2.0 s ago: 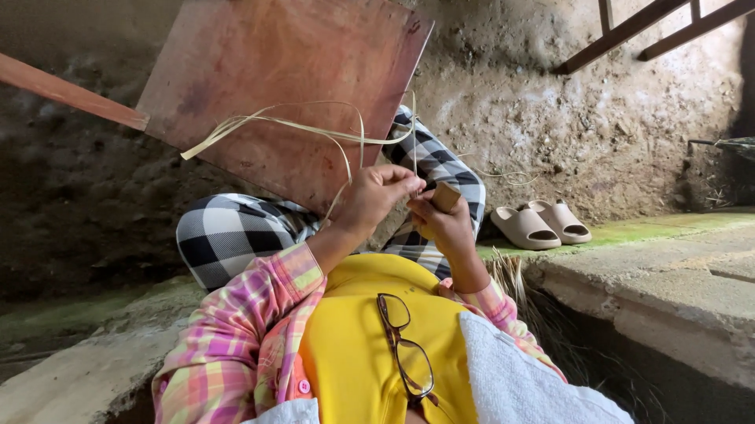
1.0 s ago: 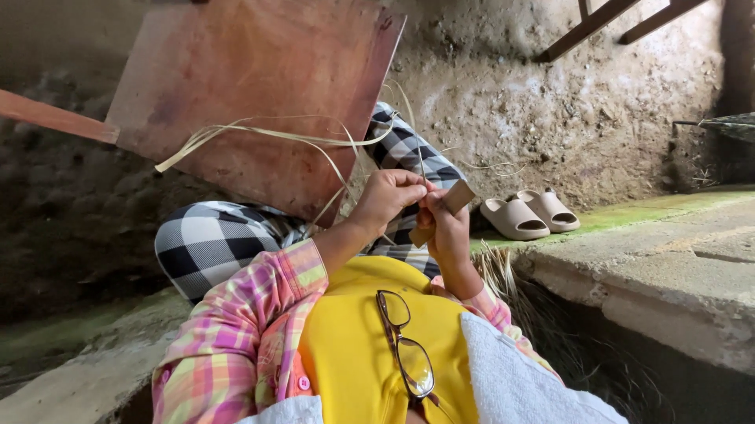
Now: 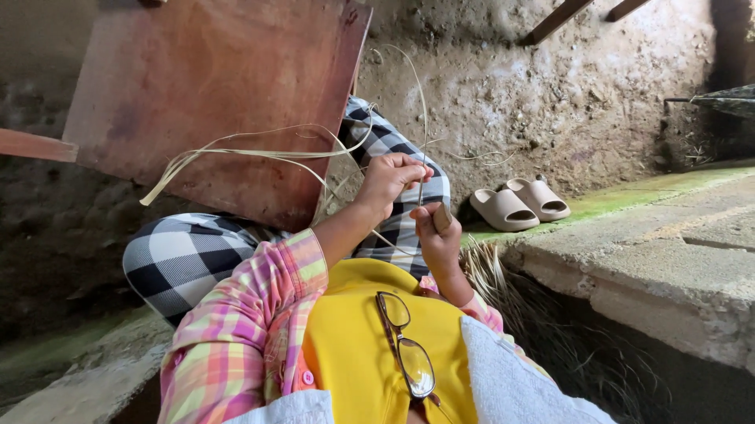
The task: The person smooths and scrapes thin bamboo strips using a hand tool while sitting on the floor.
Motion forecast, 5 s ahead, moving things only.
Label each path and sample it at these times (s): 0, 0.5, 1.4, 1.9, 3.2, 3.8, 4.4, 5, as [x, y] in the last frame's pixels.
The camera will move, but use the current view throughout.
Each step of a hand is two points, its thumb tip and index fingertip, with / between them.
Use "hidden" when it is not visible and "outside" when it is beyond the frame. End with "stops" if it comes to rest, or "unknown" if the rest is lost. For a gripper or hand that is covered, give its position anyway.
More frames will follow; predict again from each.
flat wooden scraping tool: [440, 220] [431, 237] [461, 204] [422, 192] [398, 214] [477, 152] [365, 205] [452, 139]
single thin bamboo strip: [422, 183] [410, 182] [417, 180] [386, 184] [360, 213] [375, 220] [338, 214] [333, 178]
left hand: [425, 173]/[427, 168] [413, 150]/[414, 148] [398, 192]/[392, 195] [399, 204]/[403, 193] [351, 204]/[353, 211] [352, 240]/[350, 247] [330, 230]/[336, 227] [290, 220]/[288, 220]
right hand: [419, 208]/[413, 215] [409, 226]/[405, 233] [466, 178]/[447, 190] [413, 183]/[399, 191] [398, 237]/[378, 216] [484, 127]/[459, 138] [354, 193]/[345, 208] [444, 123]/[437, 150]

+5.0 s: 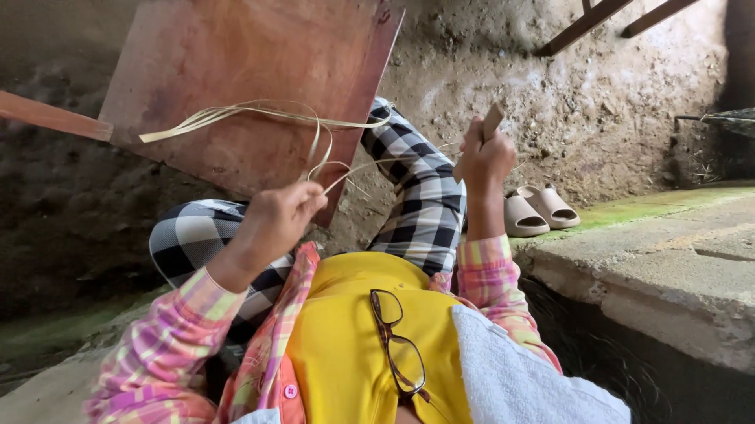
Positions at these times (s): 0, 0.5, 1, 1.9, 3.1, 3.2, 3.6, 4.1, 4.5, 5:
flat wooden scraping tool: [481, 137] [415, 170] [408, 166] [420, 135] [430, 183] [453, 157] [506, 115] [401, 175] [447, 120] [417, 153]
single thin bamboo strip: [366, 166] [356, 164] [385, 194] [380, 199] [396, 193] [406, 188] [414, 196] [376, 193] [387, 197] [390, 184]
left hand: [324, 202]/[322, 202] [331, 124]/[325, 104] [405, 204]/[402, 202] [361, 226]/[362, 237] [388, 208]/[385, 214] [389, 215]/[386, 220] [366, 239]/[362, 248] [366, 211]/[375, 206] [356, 237]/[354, 243] [390, 194]/[389, 179]
right hand: [474, 120]/[465, 147] [402, 161]/[415, 182] [396, 158]/[409, 181] [409, 124]/[420, 149] [421, 162]/[403, 180] [448, 135]/[430, 152] [513, 93]/[487, 114] [386, 166]/[379, 181] [434, 114]/[434, 131] [407, 139]/[418, 162]

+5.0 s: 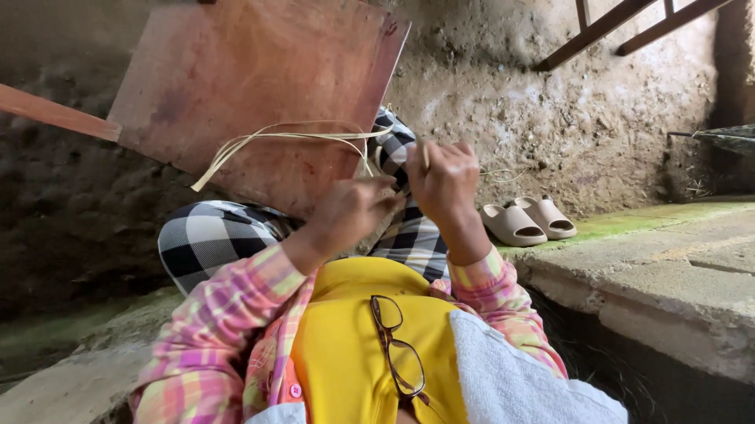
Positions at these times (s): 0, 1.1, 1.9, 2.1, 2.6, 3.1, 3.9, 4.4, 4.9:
flat wooden scraping tool: [422, 159] [507, 111] [479, 189] [444, 239] [486, 197] [559, 139] [487, 167] [416, 168] [496, 138]
single thin bamboo strip: [395, 188] [396, 210] [379, 171] [416, 193] [434, 215] [428, 229] [352, 182] [378, 208] [323, 176]
left hand: [395, 198]/[394, 184] [347, 253]/[346, 267] [365, 199]/[369, 203] [399, 207]/[398, 214] [412, 245]/[407, 251] [335, 329]/[327, 330] [352, 214]/[362, 214] [366, 229]/[363, 234] [184, 213]/[189, 215]
right hand: [413, 146]/[423, 168] [499, 98]/[497, 118] [494, 171]/[468, 183] [438, 250]/[426, 231] [497, 183]/[468, 187] [583, 126]/[550, 127] [500, 146]/[481, 163] [410, 148]/[411, 177] [503, 115]/[487, 129]

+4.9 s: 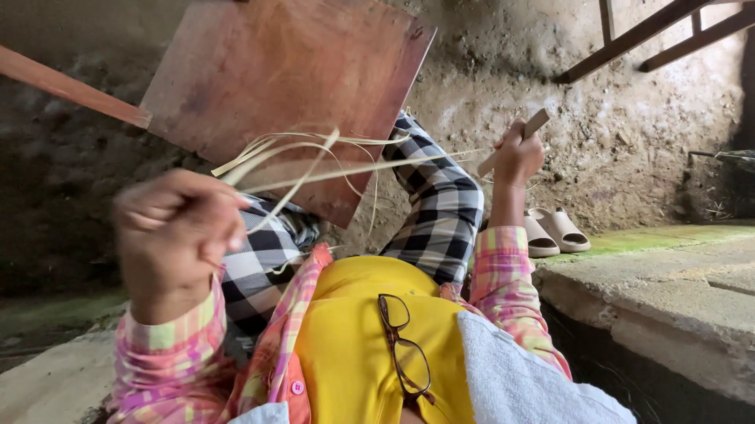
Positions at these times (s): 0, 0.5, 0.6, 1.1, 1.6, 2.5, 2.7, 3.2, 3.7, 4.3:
flat wooden scraping tool: [513, 143] [428, 177] [422, 176] [385, 161] [467, 135] [433, 95] [412, 127] [384, 139] [359, 201] [376, 210]
single thin bamboo strip: [342, 173] [234, 96] [236, 81] [244, 57] [149, 71] [190, 85] [190, 85] [190, 85] [175, 80] [302, 57]
bunch of split bamboo strips: [301, 135] [301, 135] [301, 135] [301, 135] [301, 135] [301, 135] [301, 135] [313, 131] [249, 176] [318, 198]
left hand: [210, 202]/[215, 204] [149, 126]/[155, 128] [151, 114]/[156, 113] [166, 86]/[164, 61] outside [358, 140]/[362, 144] [369, 143]/[373, 148] [295, 167]/[313, 144] outside [323, 96]/[324, 88]
right hand: [521, 120]/[505, 133] [415, 168]/[412, 171] [408, 177]/[402, 177] [375, 166]/[384, 168] [449, 141]/[448, 141] [419, 88]/[422, 92] [397, 133]/[399, 135] [376, 146]/[381, 137] [349, 200]/[359, 206] [374, 220]/[364, 202]

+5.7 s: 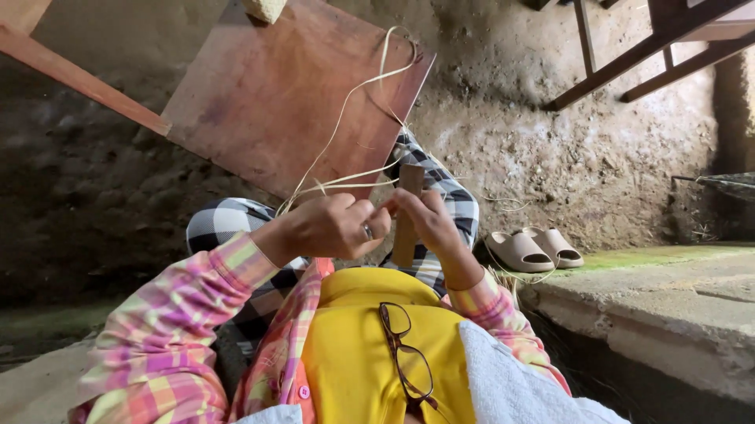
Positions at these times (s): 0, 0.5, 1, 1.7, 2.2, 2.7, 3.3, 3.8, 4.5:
flat wooden scraping tool: [407, 216] [438, 174] [414, 184] [463, 161] [455, 189] [461, 150] [402, 174] [489, 152] [417, 154]
single thin bamboo strip: [336, 130] [392, 194] [370, 152] [397, 193] [388, 152] [373, 184] [369, 179] [367, 154] [380, 176]
left hand: [372, 213]/[378, 216] [366, 215]/[363, 214] [393, 216]/[402, 206] [360, 215]/[365, 222] [363, 173]/[374, 174] [337, 208]/[347, 200] [383, 192]/[384, 191] [278, 157]/[275, 168] [368, 192]/[379, 191]
right hand: [399, 189]/[388, 210] [436, 164]/[425, 167] [395, 180]/[413, 196] [456, 149]/[452, 156] [460, 173]/[438, 167] [460, 130]/[446, 135] [383, 165]/[392, 177] [487, 132]/[483, 149] [399, 155]/[403, 174]

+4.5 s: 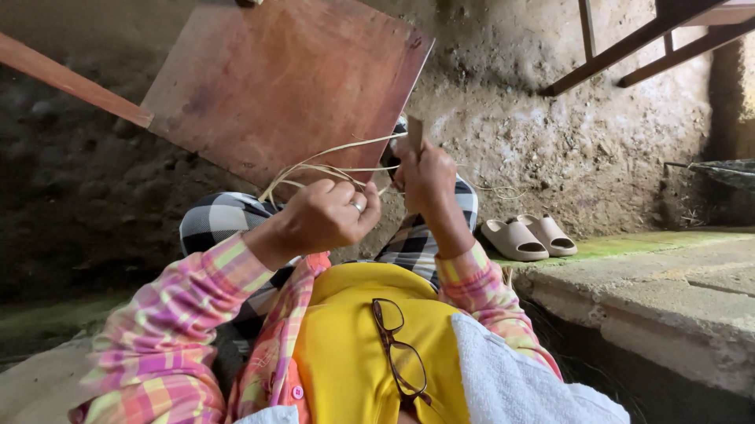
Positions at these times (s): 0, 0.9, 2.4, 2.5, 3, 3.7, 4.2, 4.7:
flat wooden scraping tool: [414, 147] [419, 170] [499, 136] [497, 146] [392, 168] [454, 141] [402, 183] [463, 166]
single thin bamboo strip: [375, 170] [372, 170] [303, 124] [296, 95] [353, 172] [223, 95] [221, 87] [220, 78]
bunch of split bamboo strips: [321, 154] [321, 154] [321, 154] [321, 154] [321, 154] [321, 154] [321, 154] [392, 146]
left hand: [363, 188]/[375, 186] [368, 187]/[381, 174] [198, 125]/[192, 145] [187, 122]/[193, 129] [354, 178]/[360, 177] [26, 187]/[17, 182] [241, 73]/[250, 33] [335, 176]/[328, 172]
right hand: [395, 148]/[400, 168] [411, 155]/[396, 169] [495, 124]/[493, 140] [501, 124]/[493, 134] [375, 145]/[362, 160] [453, 117]/[444, 128] [398, 199]/[395, 194] [432, 169]/[434, 169]

